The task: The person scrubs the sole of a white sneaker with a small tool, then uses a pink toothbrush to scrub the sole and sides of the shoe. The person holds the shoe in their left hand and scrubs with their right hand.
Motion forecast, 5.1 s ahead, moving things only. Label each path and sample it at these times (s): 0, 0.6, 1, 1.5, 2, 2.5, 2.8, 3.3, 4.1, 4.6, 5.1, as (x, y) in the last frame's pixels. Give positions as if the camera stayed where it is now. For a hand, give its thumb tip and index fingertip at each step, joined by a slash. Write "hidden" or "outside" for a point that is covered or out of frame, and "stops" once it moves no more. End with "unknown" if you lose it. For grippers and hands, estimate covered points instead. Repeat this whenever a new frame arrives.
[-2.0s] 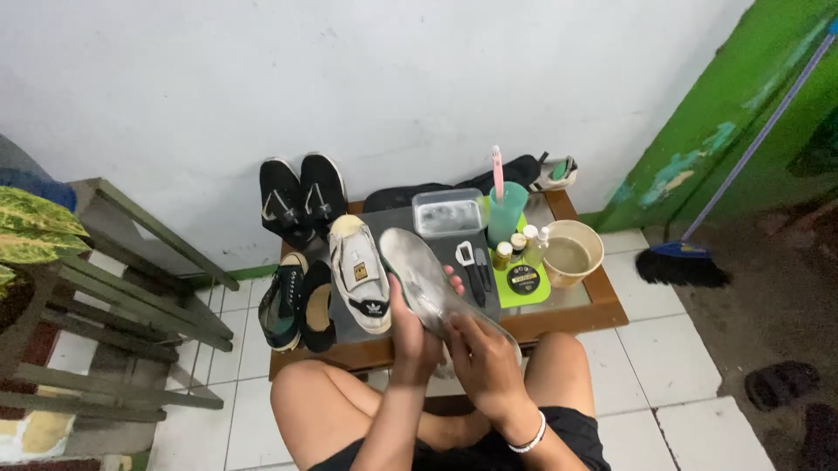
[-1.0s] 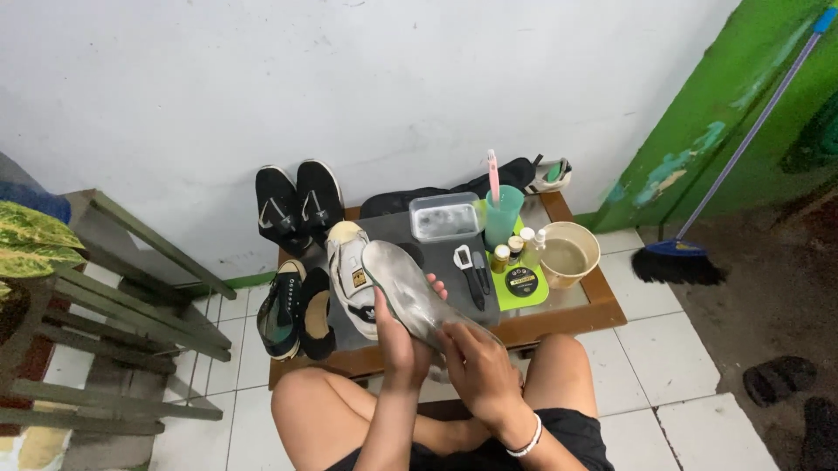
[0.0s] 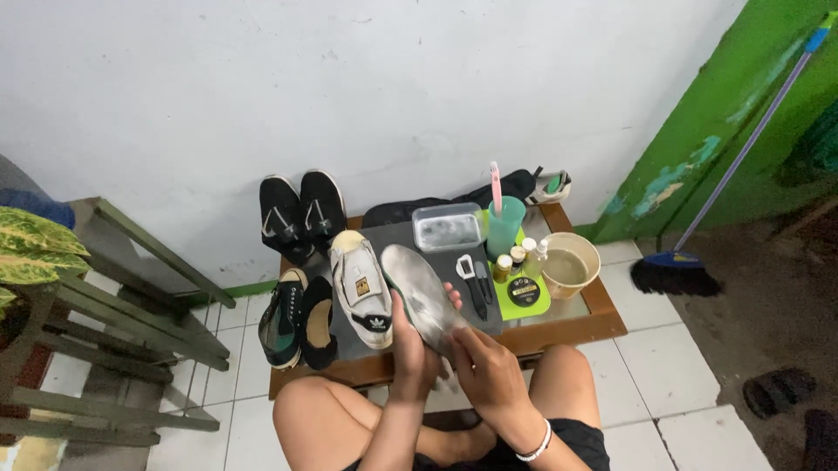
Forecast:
gray insole with green edge: (428, 305) (427, 307) (429, 309) (423, 318) (427, 311) (411, 316) (418, 318) (398, 316) (416, 321) (413, 321) (427, 320)
clear toothbrush: (446, 330) (449, 338) (442, 316) (447, 361) (440, 327) (434, 364) (433, 340) (430, 359) (436, 345) (432, 357) (442, 345)
left hand: (392, 291)/(443, 284) (383, 286)/(426, 270) (394, 299)/(446, 292) (379, 294)/(419, 279) (396, 305)/(448, 299) (360, 293)/(400, 275) (379, 308)/(423, 289) (352, 302)/(382, 279) (382, 317)/(423, 297) (370, 308)/(407, 287) (388, 312)/(434, 296)
right hand: (454, 348)/(451, 338) (458, 352)/(456, 341) (451, 338)/(448, 323) (461, 380)/(458, 363) (445, 346)/(443, 337) (442, 385)/(440, 369) (443, 359)/(443, 346) (442, 382)/(441, 364) (442, 358)/(439, 346) (444, 372)/(442, 364) (444, 362)/(440, 352)

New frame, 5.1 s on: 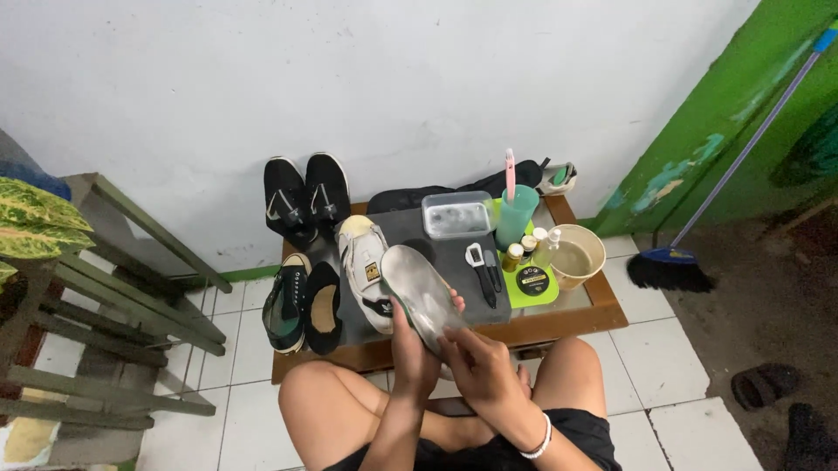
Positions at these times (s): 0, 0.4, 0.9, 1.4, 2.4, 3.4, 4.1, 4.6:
clear toothbrush: (445, 331) (440, 344) (441, 325) (456, 340) (452, 346) (458, 335) (446, 345) (460, 318)
left hand: (390, 297)/(437, 283) (381, 288)/(413, 271) (393, 293)/(436, 279) (398, 289)/(442, 277) (387, 294)/(427, 278) (380, 296)/(420, 277) (370, 289)/(409, 272) (383, 297)/(422, 278)
right hand: (447, 348)/(444, 337) (452, 360)/(449, 352) (450, 342)/(446, 332) (465, 355)/(464, 343) (463, 356)/(463, 345) (466, 352)/(465, 336) (457, 356)/(456, 341) (469, 337)/(469, 323)

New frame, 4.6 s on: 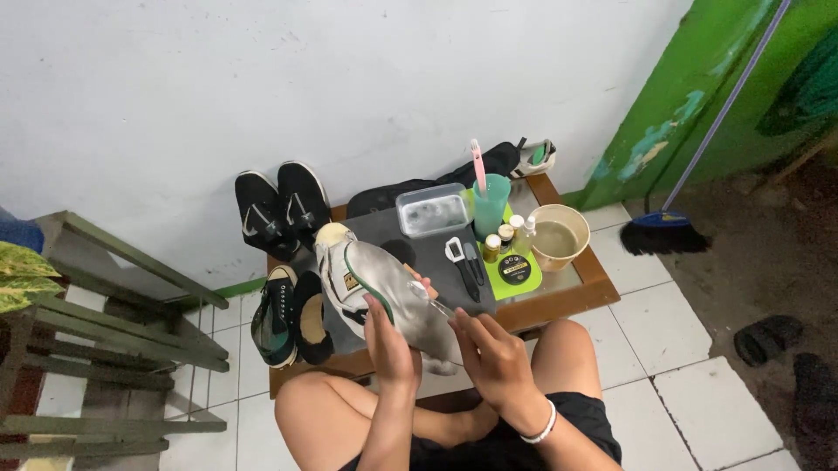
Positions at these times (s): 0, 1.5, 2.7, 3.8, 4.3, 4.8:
clear toothbrush: (445, 310) (439, 351) (452, 316) (444, 334) (450, 320) (437, 347)
left hand: (364, 298)/(404, 274) (356, 294)/(393, 272) (377, 310)/(410, 286) (383, 308)/(428, 285) (366, 305)/(414, 282) (362, 306)/(412, 278)
right hand: (455, 329)/(455, 315) (451, 363)/(450, 350) (468, 336)/(463, 319) (448, 349)/(446, 343) (464, 343)/(461, 330) (451, 361)/(443, 350)

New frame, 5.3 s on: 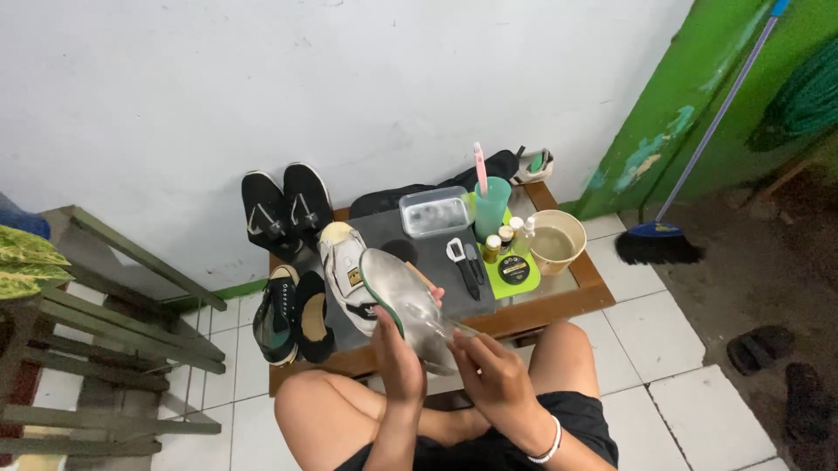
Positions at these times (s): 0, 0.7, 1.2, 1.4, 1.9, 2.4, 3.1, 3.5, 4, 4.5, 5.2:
gray insole with green edge: (416, 311) (412, 316) (417, 321) (406, 318) (424, 319) (412, 325) (404, 331) (434, 327) (426, 330) stops
clear toothbrush: (448, 327) (449, 343) (438, 350) (437, 358) (440, 344) (446, 354) (438, 366) (449, 345) (444, 367) (441, 369) (457, 352)
left hand: (373, 312)/(420, 290) (360, 311)/(405, 284) (370, 314)/(417, 289) (356, 312)/(389, 282) (385, 318)/(440, 300) (370, 320)/(405, 291) (362, 322)/(389, 294) (410, 326)/(442, 309) (389, 325)/(427, 306) (388, 326)/(435, 311) (384, 321)/(422, 299)
right hand: (456, 350)/(452, 340) (458, 364)/(457, 352) (450, 371)/(443, 360) (451, 375)/(445, 361) (448, 363)/(442, 349) (456, 371)/(455, 356) (450, 382)/(447, 367) (460, 365)/(457, 360) (450, 385)/(450, 380) (451, 388)/(453, 385) (460, 365)/(460, 360)

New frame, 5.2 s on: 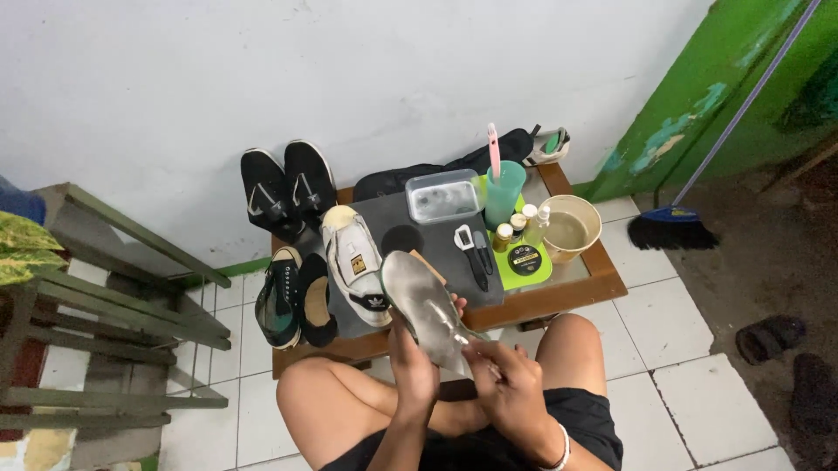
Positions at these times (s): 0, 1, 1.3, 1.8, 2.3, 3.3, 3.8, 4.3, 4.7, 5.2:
gray insole with green edge: (433, 318) (423, 318) (437, 322) (441, 317) (420, 316) (414, 319) (419, 319) (418, 322) (411, 323) (407, 327)
clear toothbrush: (466, 343) (440, 362) (452, 348) (457, 331) (454, 341) (450, 353) (455, 347) (458, 341) (444, 356) (445, 358)
left hand: (392, 309)/(432, 287) (378, 306)/(413, 280) (402, 315)/(440, 290) (418, 321)/(442, 294) (394, 313)/(410, 282) (374, 305)/(408, 282) (377, 308)/(415, 285) (379, 307)/(414, 287) (372, 311)/(409, 288) (370, 313)/(410, 293)
right hand: (468, 356)/(469, 350) (449, 379)/(450, 378) (458, 369)/(451, 361) (470, 351)/(461, 339) (459, 355)/(459, 339) (456, 371)/(453, 357) (464, 364)/(465, 355) (469, 358)/(464, 348) (454, 371)/(454, 366) (460, 372)/(457, 368)

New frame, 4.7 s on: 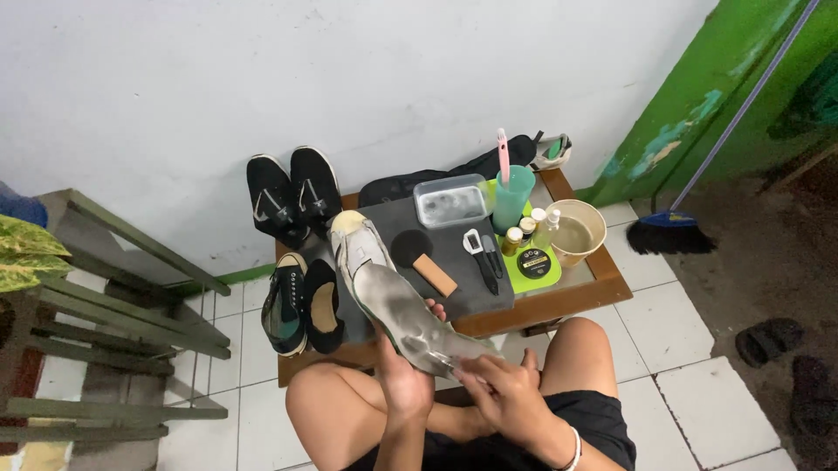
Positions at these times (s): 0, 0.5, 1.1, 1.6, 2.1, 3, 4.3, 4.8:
gray insole with green edge: (416, 331) (413, 335) (425, 325) (419, 327) (404, 327) (440, 327) (398, 338) (438, 344)
clear toothbrush: (450, 362) (452, 366) (465, 349) (456, 355) (454, 361) (465, 351) (453, 372) (467, 364)
left hand: (377, 320)/(413, 295) (375, 322)/(414, 300) (384, 313)/(420, 288) (375, 313)/(412, 287) (355, 318)/(388, 287) (410, 318)/(450, 305) (354, 324)/(394, 303) (409, 336)/(446, 320)
right hand: (461, 378)/(461, 373) (468, 379)/(465, 375) (477, 367)/(473, 361) (472, 371)/(470, 368) (466, 376)/(470, 372) (474, 370)/(473, 363) (464, 387)/(463, 381) (478, 378)/(474, 370)

